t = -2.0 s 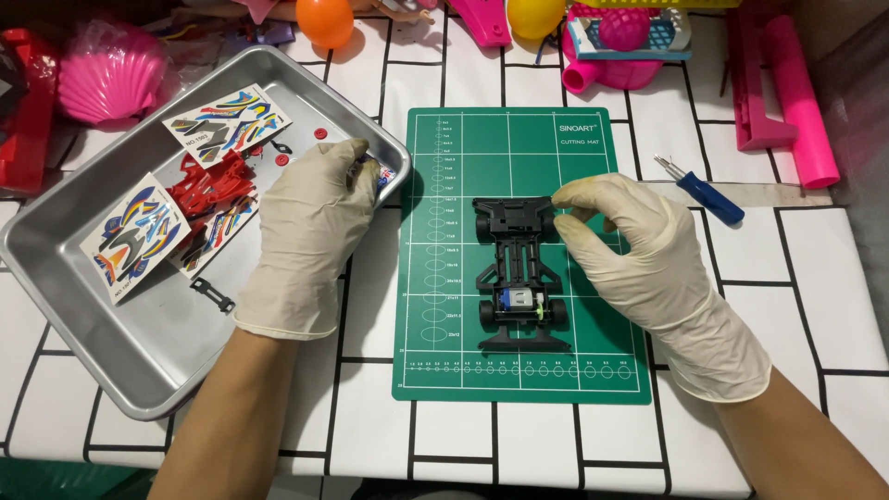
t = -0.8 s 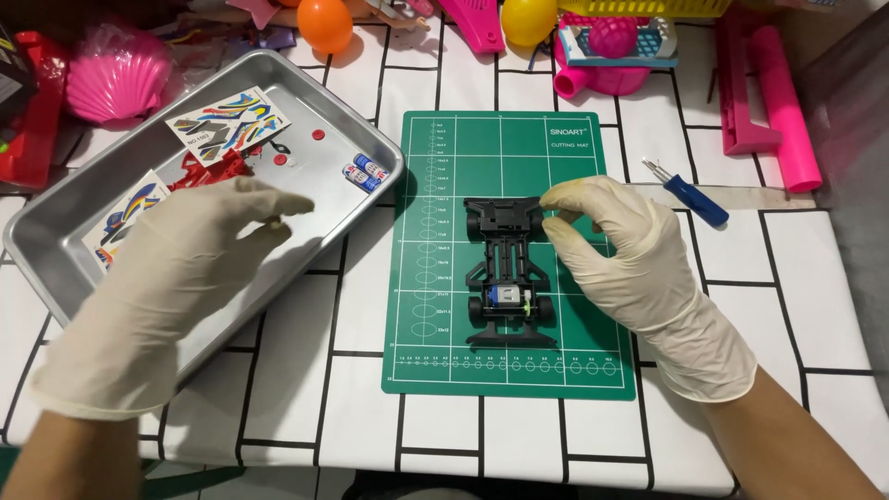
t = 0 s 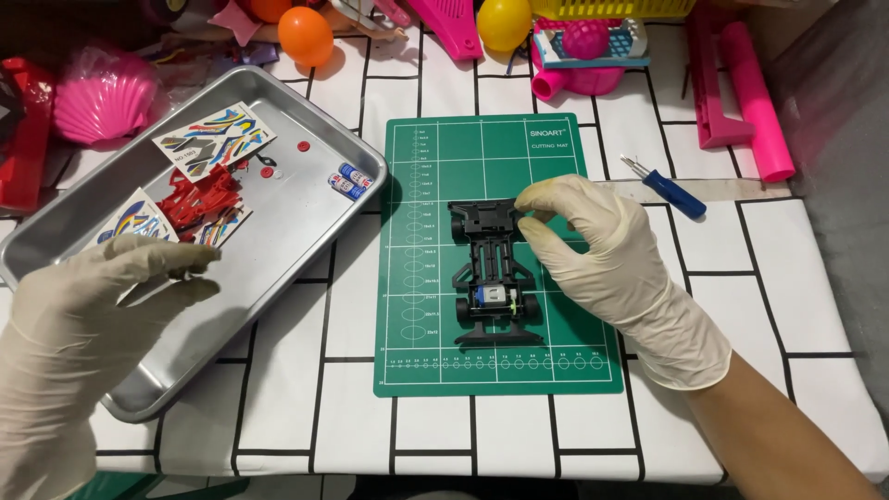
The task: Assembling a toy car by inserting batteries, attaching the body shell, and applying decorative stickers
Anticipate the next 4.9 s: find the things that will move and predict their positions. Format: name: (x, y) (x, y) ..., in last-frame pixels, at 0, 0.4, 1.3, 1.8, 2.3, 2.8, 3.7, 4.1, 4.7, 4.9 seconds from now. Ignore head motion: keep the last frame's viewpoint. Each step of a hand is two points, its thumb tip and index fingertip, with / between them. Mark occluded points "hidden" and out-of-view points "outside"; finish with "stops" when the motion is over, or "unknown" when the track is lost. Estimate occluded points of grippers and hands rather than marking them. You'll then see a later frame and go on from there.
black plastic battery clip: (192, 269) (427, 249) (482, 236) (481, 253) (483, 250) (485, 248) stops
left hand: (210, 295)/(209, 256) (428, 260)/(412, 235) (488, 245)/(481, 219) (462, 251)/(466, 211) (465, 264)/(471, 225) (466, 265)/(475, 235) (467, 265)/(473, 241) (468, 266)/(472, 247) (469, 266)/(473, 252) (465, 267)/(473, 256)
right hand: (525, 216)/(521, 209) (504, 251)/(511, 243) (494, 242)/(492, 238) (497, 247)/(491, 251) (501, 246)/(495, 253) (504, 248)/(498, 255) (512, 248)/(504, 258) (511, 246)/(502, 256) (518, 249)/(507, 261) (521, 248)/(510, 259)

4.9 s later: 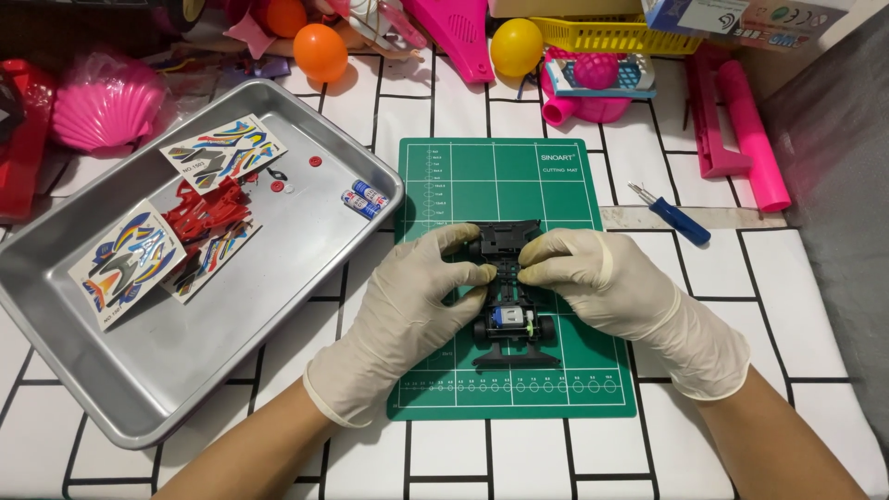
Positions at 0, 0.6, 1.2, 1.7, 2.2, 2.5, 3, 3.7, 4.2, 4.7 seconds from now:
red car body shell: (207, 212) (207, 212) (207, 212) (207, 212) (207, 212) (207, 212) (237, 205) (227, 177) (301, 183) (421, 257)
left hand: (479, 288)/(488, 277) (483, 283)/(494, 248) (482, 285)/(494, 268) (483, 284)/(497, 270) (481, 285)/(495, 269) (482, 282)/(493, 269) (244, 222)/(250, 197) (239, 175)/(208, 164) (281, 158)/(280, 101) (410, 222)/(438, 173)
right hand: (536, 271)/(524, 281) (533, 261)/(514, 271) (545, 261)/(522, 271) (551, 262)/(522, 280) (542, 263)/(520, 272) (537, 264)/(518, 267) (548, 264)/(525, 270) (557, 259)/(534, 268) (565, 257)/(540, 261) (547, 277)/(551, 224)

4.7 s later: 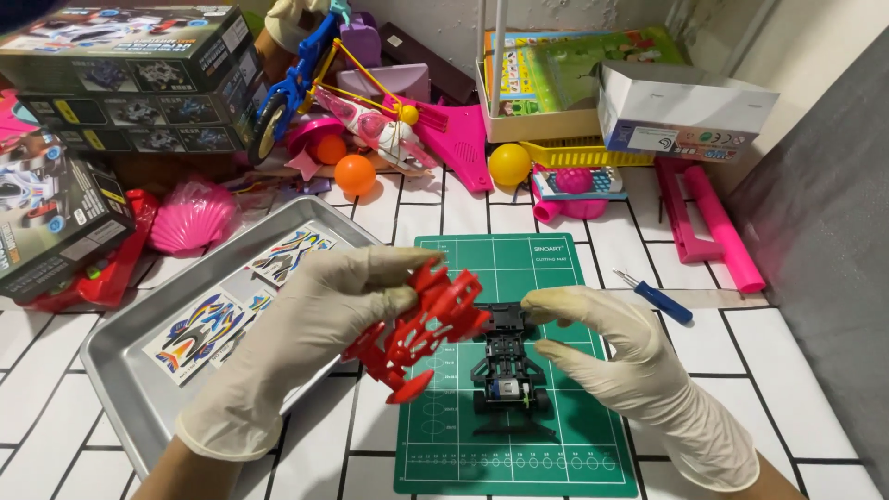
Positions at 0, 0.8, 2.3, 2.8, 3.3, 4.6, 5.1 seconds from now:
red car body shell: (421, 325) (514, 300) (529, 354) (506, 353) (509, 360) (500, 346) (489, 344)
left hand: (415, 299)/(439, 262) (457, 294)/(480, 266) (471, 333)/(469, 278) (491, 332)/(481, 276) (495, 350)/(497, 307) (494, 359)/(487, 295) (493, 355)/(478, 291)
right hand: (531, 345)/(529, 299) (566, 322)/(566, 291) (588, 394)/(558, 358) (560, 404)/(532, 366) (561, 425)/(529, 374) (560, 407)/(532, 362) (549, 405)/(522, 365)

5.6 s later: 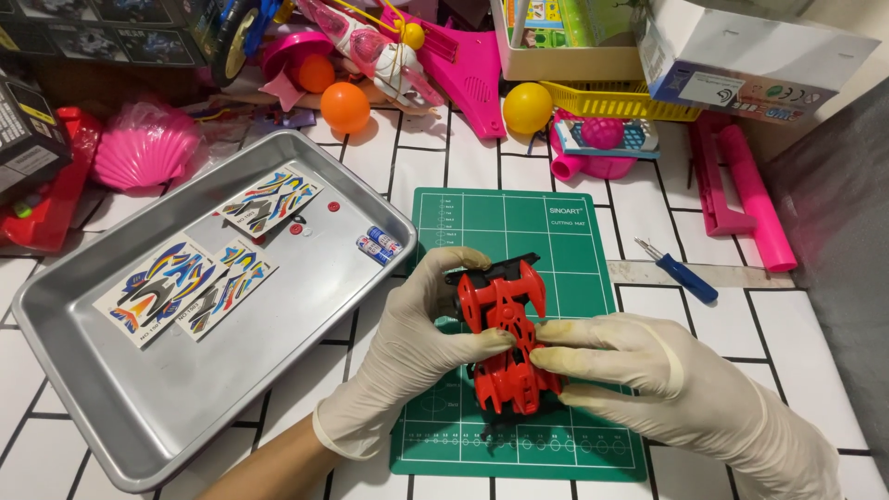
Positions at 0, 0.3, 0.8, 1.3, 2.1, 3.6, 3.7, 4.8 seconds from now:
black toy car chassis: (506, 346) (504, 346) (506, 336) (502, 338) (495, 339) (486, 338) (489, 341) (496, 351)
red car body shell: (507, 337) (507, 336) (505, 326) (503, 330) (494, 326) (486, 325) (488, 327) (492, 330)
left hand: (510, 340)/(483, 270) (509, 335)/(486, 264) (507, 325)/(482, 255) (503, 326)/(487, 256) (504, 322)/(485, 258) (498, 301)/(471, 258) (496, 310)/(476, 258) (502, 383)/(485, 267)
right hand: (562, 395)/(536, 357) (563, 393)/(536, 357) (568, 375)/(540, 355) (565, 375)/(541, 363) (556, 374)/(535, 357) (531, 373)/(527, 353) stops

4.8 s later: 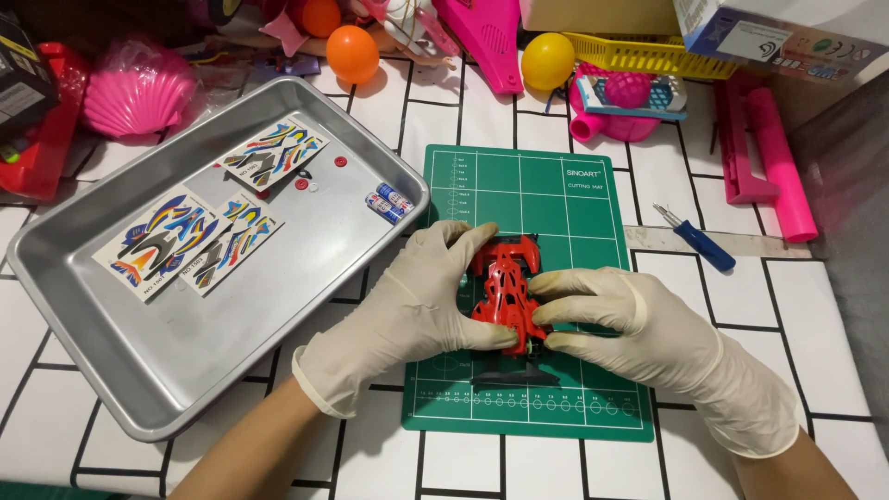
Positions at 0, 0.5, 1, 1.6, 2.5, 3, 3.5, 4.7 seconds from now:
black toy car chassis: (508, 314) (505, 315) (502, 314) (502, 314) (502, 314) (502, 314) (502, 314) (501, 350)
small black body latch: (304, 174) (304, 174) hidden hidden (501, 293) (522, 308) (526, 320) hidden
left hand: (515, 346)/(499, 228) (517, 348)/(490, 213) (317, 171)/(324, 163) (324, 156)/(323, 155) (493, 301)/(497, 274) (512, 323)/(509, 278) (525, 343)/(523, 294) (512, 319)/(494, 237)
right hand: (545, 341)/(536, 322) (525, 338)/(518, 328) (520, 339)/(520, 335) (522, 338)/(520, 335) (526, 326)/(522, 316) (531, 323)/(541, 312) (538, 322)/(539, 319) (537, 330)/(517, 349)

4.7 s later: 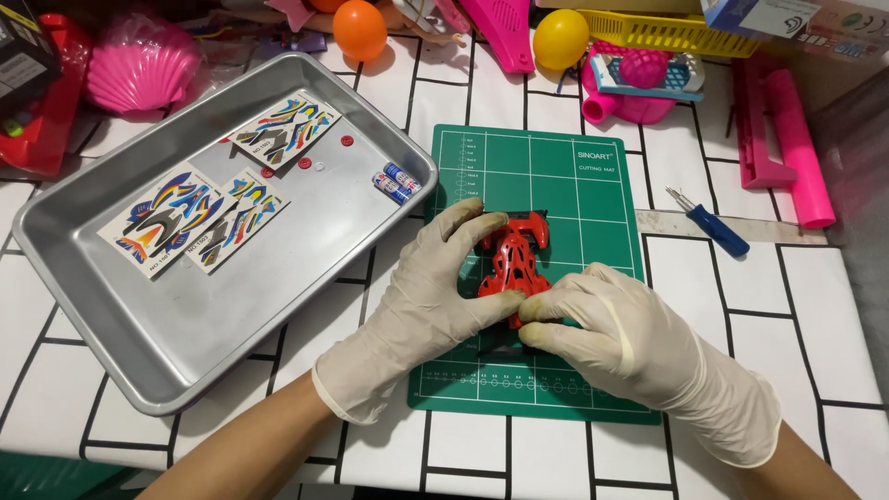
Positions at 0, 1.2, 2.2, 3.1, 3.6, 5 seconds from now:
right hand: (545, 313)/(525, 331) (533, 334)/(523, 333) (536, 325)/(537, 334) (537, 331)/(536, 333) (541, 319)/(545, 332) (526, 328)/(546, 333)

